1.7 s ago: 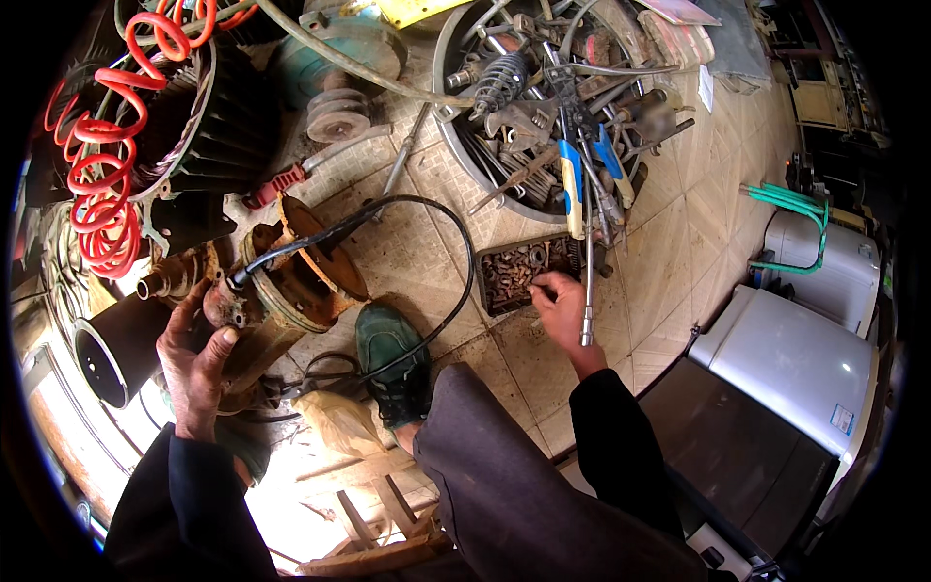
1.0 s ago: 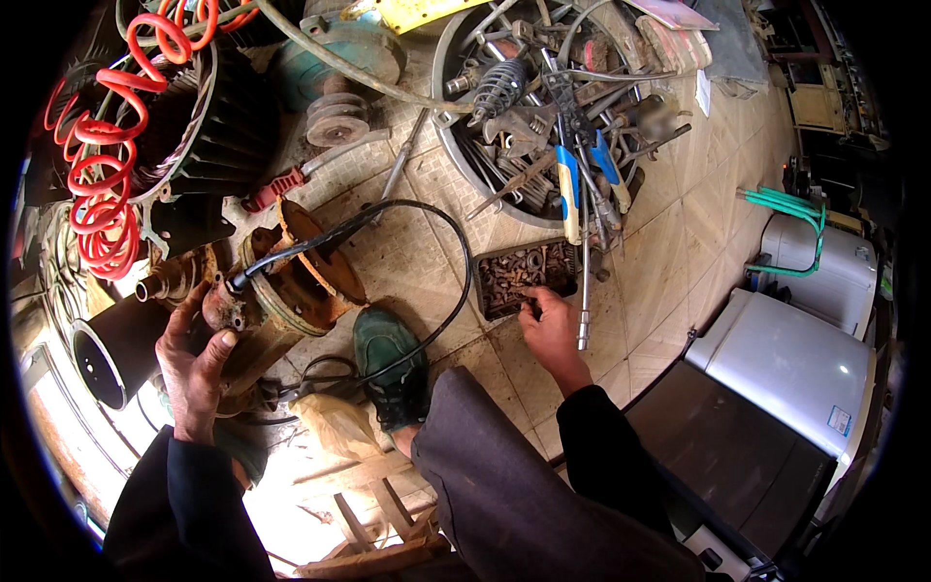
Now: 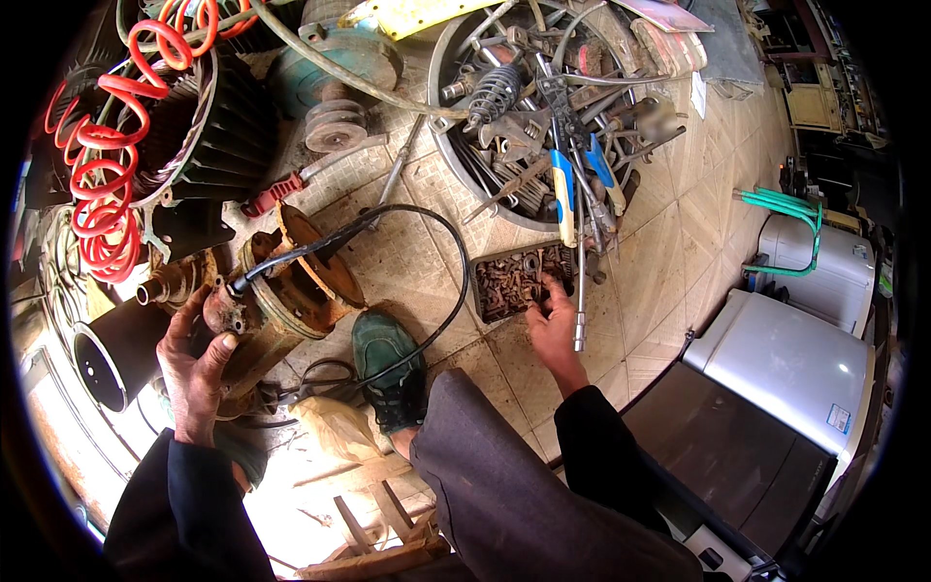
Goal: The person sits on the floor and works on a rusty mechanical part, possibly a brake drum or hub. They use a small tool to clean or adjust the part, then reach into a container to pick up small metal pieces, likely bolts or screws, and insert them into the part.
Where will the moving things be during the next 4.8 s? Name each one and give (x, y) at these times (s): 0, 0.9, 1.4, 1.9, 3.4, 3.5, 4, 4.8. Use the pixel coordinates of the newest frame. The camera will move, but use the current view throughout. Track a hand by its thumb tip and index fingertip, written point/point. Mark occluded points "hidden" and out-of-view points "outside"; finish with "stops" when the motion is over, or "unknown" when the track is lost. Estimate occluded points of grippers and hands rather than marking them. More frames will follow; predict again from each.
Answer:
right hand: (529, 303)/(538, 274) (495, 321)/(496, 297) (503, 319)/(512, 293) (497, 330)/(503, 312) (525, 310)/(527, 288) (525, 307)/(527, 288) (522, 308)/(516, 290) (535, 299)/(539, 289)

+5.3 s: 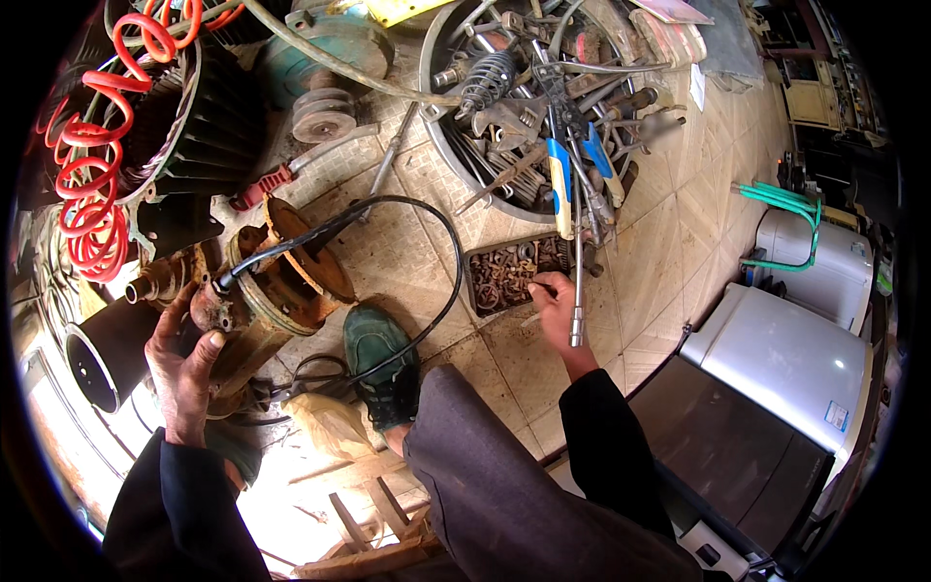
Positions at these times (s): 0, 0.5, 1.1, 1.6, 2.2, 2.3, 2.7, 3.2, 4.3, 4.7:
small rusty bolt: hidden hidden hidden hidden (482, 297) (473, 296) (468, 293) (467, 293) (468, 309) (480, 320)
right hand: (530, 285)/(533, 278) (534, 283)/(537, 277) (526, 289)/(528, 282) (516, 292)/(526, 290) (491, 302)/(482, 296) (481, 302)/(471, 295) (477, 299)/(470, 292) (476, 298)/(468, 292) (480, 315)/(468, 304) (491, 320)/(483, 315)

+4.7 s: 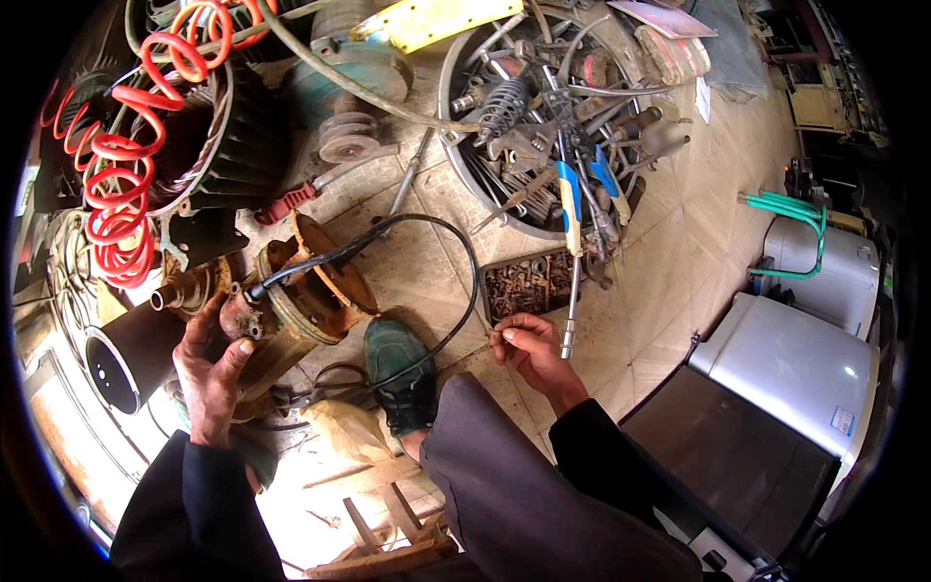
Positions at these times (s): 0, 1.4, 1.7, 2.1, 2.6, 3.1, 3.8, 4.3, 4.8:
small silver bolt: hidden hidden hidden (521, 295) (516, 306) (485, 317) (461, 323) (446, 315) (371, 303)
left hand: (251, 344)/(222, 294) (246, 341)/(218, 291) (245, 341)/(218, 292) (246, 342)/(219, 293) (248, 344)/(219, 295) (255, 343)/(227, 297) (256, 343)/(225, 295) (261, 344)/(228, 296) (279, 344)/(245, 294)
right hand: (505, 332)/(498, 326) (512, 295)/(519, 301) (511, 295)/(514, 292) (526, 301)/(523, 298) (525, 306)/(520, 299) (494, 325)/(489, 307) (464, 334)/(464, 316) (452, 316)/(446, 301) (381, 314)/(371, 292)

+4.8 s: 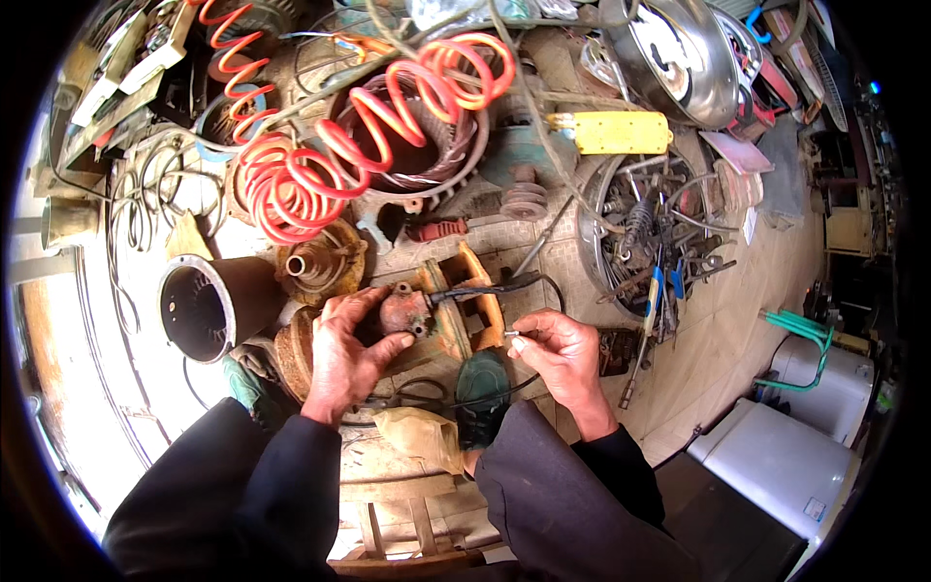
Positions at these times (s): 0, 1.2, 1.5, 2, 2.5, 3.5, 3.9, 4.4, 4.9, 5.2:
small silver bolt: (511, 333) (426, 332) (427, 333) (430, 330) (429, 329) (484, 364) (588, 397) hidden hidden hidden
left hand: (406, 346)/(384, 292) (421, 341)/(396, 288) (421, 342)/(396, 289) (422, 341)/(395, 288) (421, 342)/(396, 289) (416, 346)/(392, 289) (393, 339)/(374, 286) (386, 333)/(354, 282) (384, 335)/(354, 282) (378, 334)/(351, 284)
right hand: (515, 343)/(514, 324) (438, 340)/(429, 325) (438, 341)/(428, 325) (441, 335)/(441, 325) (439, 336)/(431, 317) (493, 360)/(486, 357) (591, 389)/(590, 396) (607, 364)/(603, 361) (585, 358)/(591, 351) (591, 357)/(593, 355)

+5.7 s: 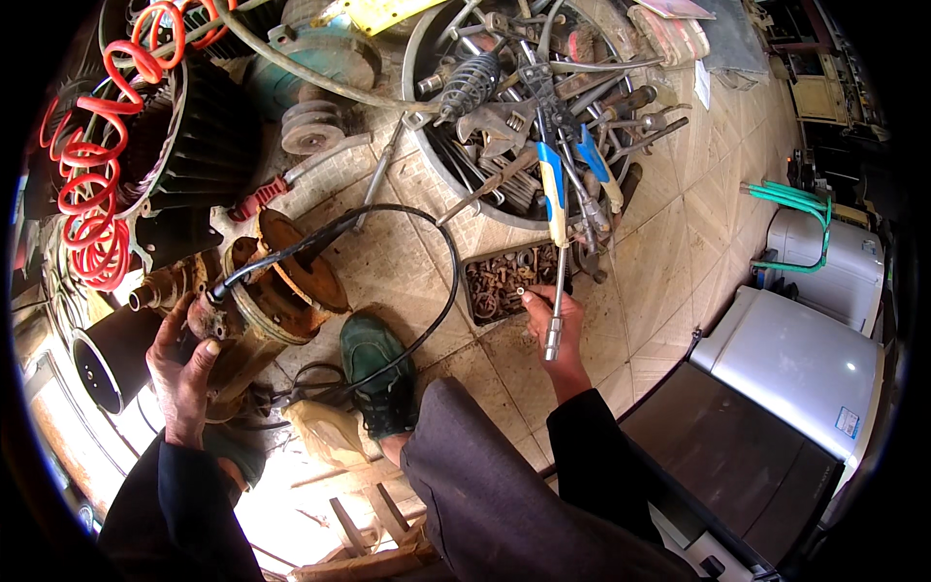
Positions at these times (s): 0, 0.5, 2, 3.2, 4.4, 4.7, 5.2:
right hand: (525, 293)/(525, 291) (525, 299)/(523, 290) (524, 304)/(524, 294) (517, 291)/(525, 281) (505, 301)/(509, 297) (500, 297)/(509, 304) (515, 296)/(518, 294)

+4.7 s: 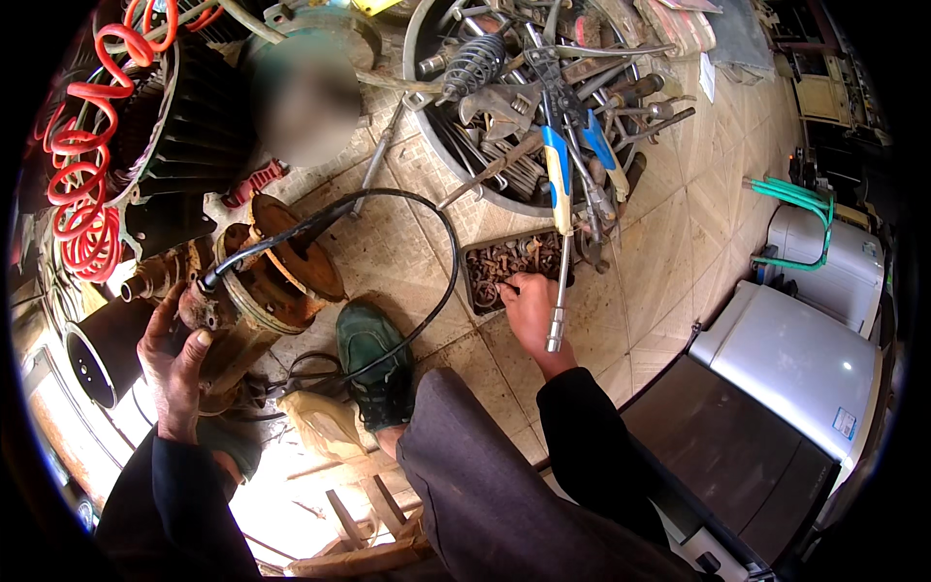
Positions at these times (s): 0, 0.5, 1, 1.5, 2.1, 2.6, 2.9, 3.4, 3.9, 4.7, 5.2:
right hand: (500, 286)/(510, 293) (516, 285)/(519, 283) (526, 286)/(529, 276) (515, 302)/(513, 285) (513, 305)/(515, 282) (504, 316)/(503, 292) (529, 294)/(525, 274) (528, 293)/(520, 270) (536, 281)/(534, 266) (526, 296)/(529, 279) (532, 280)/(540, 263)

